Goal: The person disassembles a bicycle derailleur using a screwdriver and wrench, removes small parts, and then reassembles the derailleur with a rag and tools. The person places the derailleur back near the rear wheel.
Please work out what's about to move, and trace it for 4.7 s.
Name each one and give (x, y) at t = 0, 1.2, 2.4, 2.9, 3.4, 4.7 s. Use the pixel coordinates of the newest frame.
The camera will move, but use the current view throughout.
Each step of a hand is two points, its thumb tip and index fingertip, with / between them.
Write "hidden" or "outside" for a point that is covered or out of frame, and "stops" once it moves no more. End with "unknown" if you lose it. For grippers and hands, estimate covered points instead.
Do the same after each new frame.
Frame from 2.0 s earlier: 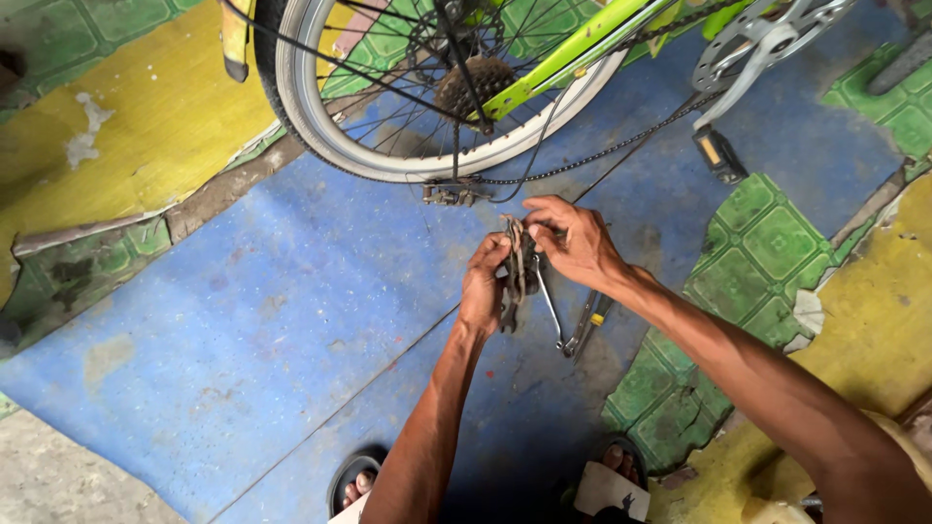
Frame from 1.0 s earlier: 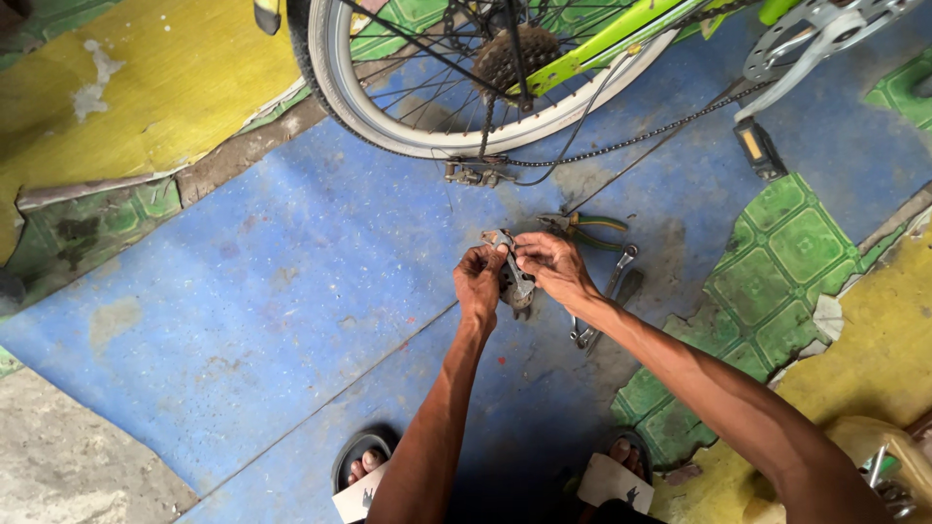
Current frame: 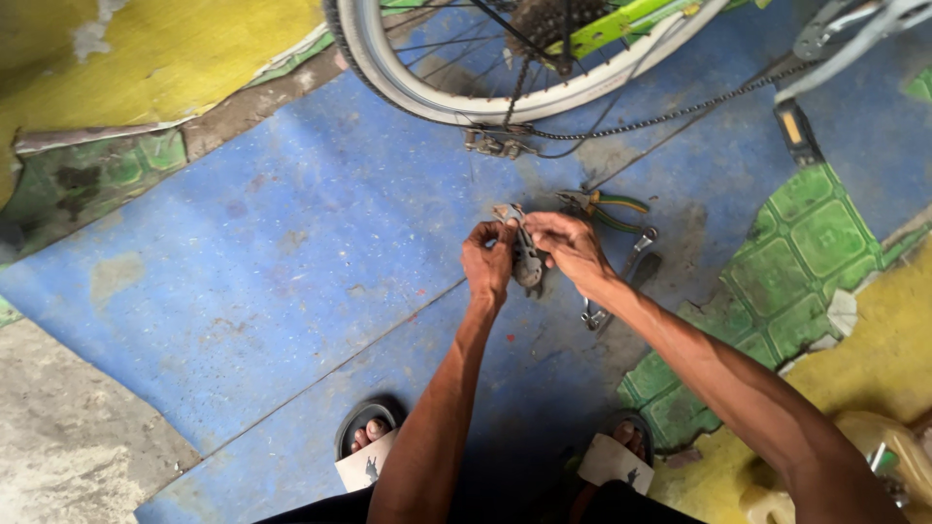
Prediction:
rusty metal rear derailleur: (523, 247) (505, 246) (543, 237) (676, 298) (709, 303) (661, 260)
left hand: (511, 219)/(507, 231) (486, 215)/(521, 217) (549, 206)/(565, 202) (685, 306)/(702, 277) (710, 329)/(747, 287) (655, 279)/(680, 242)
right hand: (524, 229)/(516, 211) (608, 226)/(610, 187) (759, 275)/(764, 260) (746, 364)/(749, 348) (719, 313)/(707, 301) (759, 313)/(758, 299)

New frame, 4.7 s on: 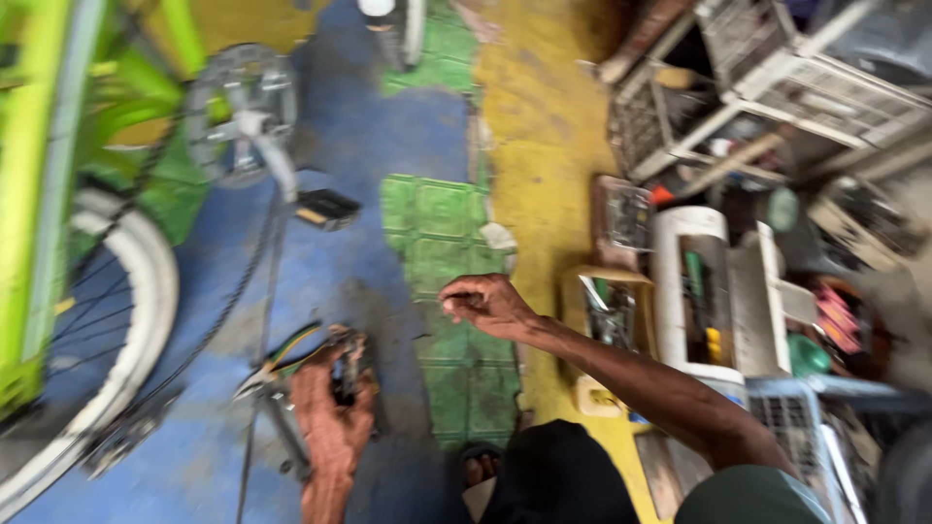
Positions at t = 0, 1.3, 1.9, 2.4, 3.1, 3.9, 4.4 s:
rusty metal rear derailleur: (347, 367) (347, 358) (360, 376) (345, 351) (390, 363) outside outside
left hand: (361, 377)/(340, 346) (369, 366)/(348, 341) (381, 386)/(360, 364) (368, 362)/(352, 328) (349, 342)/(355, 313) outside outside
right hand: (449, 306)/(441, 297) (875, 398)/(872, 378) (897, 407)/(894, 381) (737, 336)/(737, 307) (444, 331)/(430, 310) outside outside

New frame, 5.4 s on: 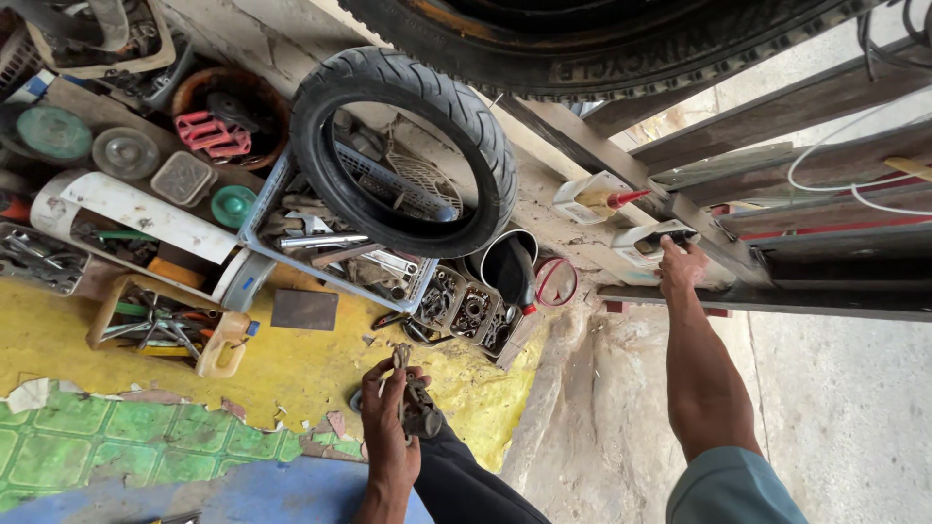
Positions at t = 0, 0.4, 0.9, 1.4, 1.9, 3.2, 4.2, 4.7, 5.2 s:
rusty metal rear derailleur: (415, 399) (407, 403) (408, 425) outside outside outside outside outside outside
black oil bottle with thin nozzle: (667, 240) (690, 243) (607, 268) outside outside outside outside stops
left hand: (396, 373)/(397, 363) (387, 378)/(389, 367) (390, 396)/(383, 380) outside outside outside outside outside outside
right hand: (663, 230)/(674, 234) (721, 233)/(726, 242) (622, 258)/(638, 269) outside/(148, 513) outside outside outside stops

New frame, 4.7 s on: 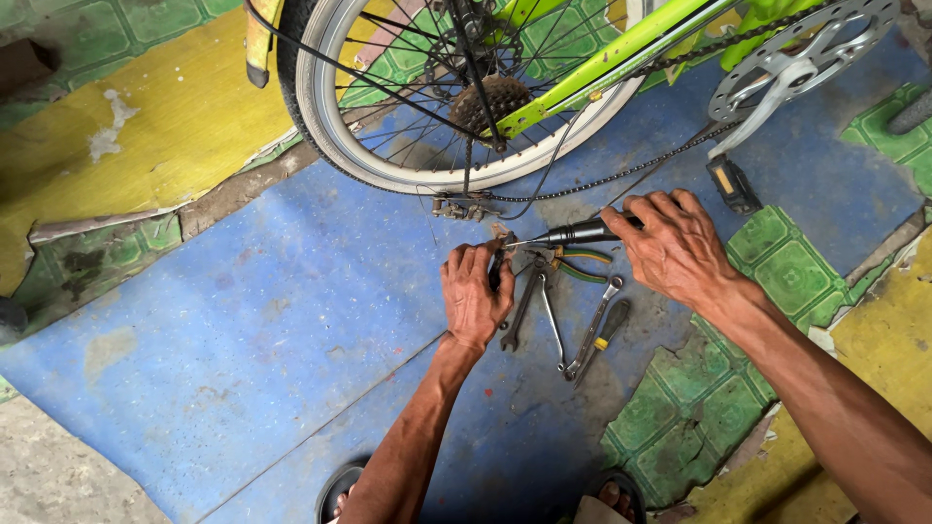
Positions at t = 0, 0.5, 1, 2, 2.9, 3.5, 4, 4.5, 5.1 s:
left hand: (504, 263)/(497, 243) (505, 264)/(498, 243) (504, 261)/(497, 241) (505, 262)/(500, 241) (499, 258)/(493, 239) (490, 243)/(491, 240) (488, 245)/(491, 240) (487, 244)/(492, 238) (497, 247)/(493, 237)

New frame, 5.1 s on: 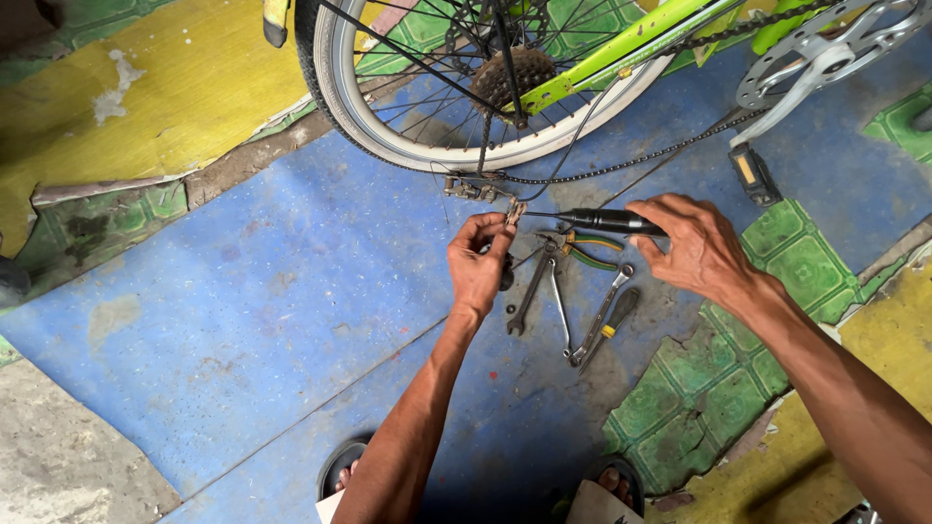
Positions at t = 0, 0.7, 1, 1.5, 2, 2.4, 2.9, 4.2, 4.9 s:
rusty metal rear derailleur: (507, 242) (514, 244) (513, 244) (513, 244) (509, 246) (519, 246) (519, 263) (507, 262) (508, 261)
black oil bottle with thin nozzle: (616, 221) (616, 221) (615, 223) (616, 230) (782, 274) (772, 304) (730, 295) (719, 296) (719, 296)
thin shiny silver wrench: (561, 307) (561, 307) (561, 307) (561, 307) (561, 307) (561, 307) (561, 307) (573, 248) (544, 268)
left hand: (509, 229)/(505, 219) (519, 248)/(515, 230) (517, 248)/(515, 229) (516, 250)/(514, 228) (518, 249)/(513, 231) (522, 248)/(517, 231) (524, 250)/(522, 237) (494, 236)/(508, 234) (495, 236)/(506, 232)
right hand: (641, 241)/(632, 204) (656, 232)/(634, 202) (657, 234)/(633, 203) (636, 250)/(631, 215) (749, 281)/(774, 262) (733, 298)/(746, 288) (696, 296)/(714, 288) (564, 264)/(562, 262) (547, 265)/(541, 280)

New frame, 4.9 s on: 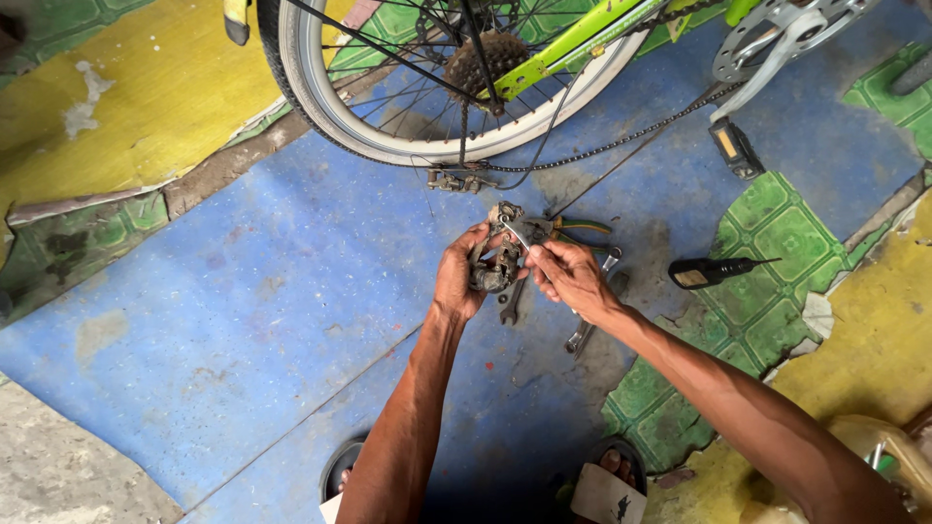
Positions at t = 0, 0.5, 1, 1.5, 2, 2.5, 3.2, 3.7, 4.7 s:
rusty metal rear derailleur: (497, 250) (501, 250) (498, 252) (495, 262) (491, 306) (489, 259) (495, 255) (494, 256) (486, 264)
thin shiny silver wrench: (533, 255) (534, 271) (532, 258) (543, 259) (557, 276) (553, 250) (534, 265) (538, 276) (568, 229)
left hand: (482, 227)/(493, 222) (488, 225)/(501, 223) (486, 228)/(499, 224) (489, 237)/(501, 232) (511, 291)/(516, 288) (486, 224)/(504, 230) (488, 222)/(503, 223) (489, 227)/(501, 226) (489, 234)/(502, 235)
right hand: (537, 252)/(531, 267) (529, 255)/(524, 274) (530, 256)/(530, 277) (544, 260)/(544, 273) (554, 272)/(567, 274) (552, 250)/(549, 259) (536, 263)/(529, 276) (532, 261)/(526, 278) (568, 239)/(553, 232)

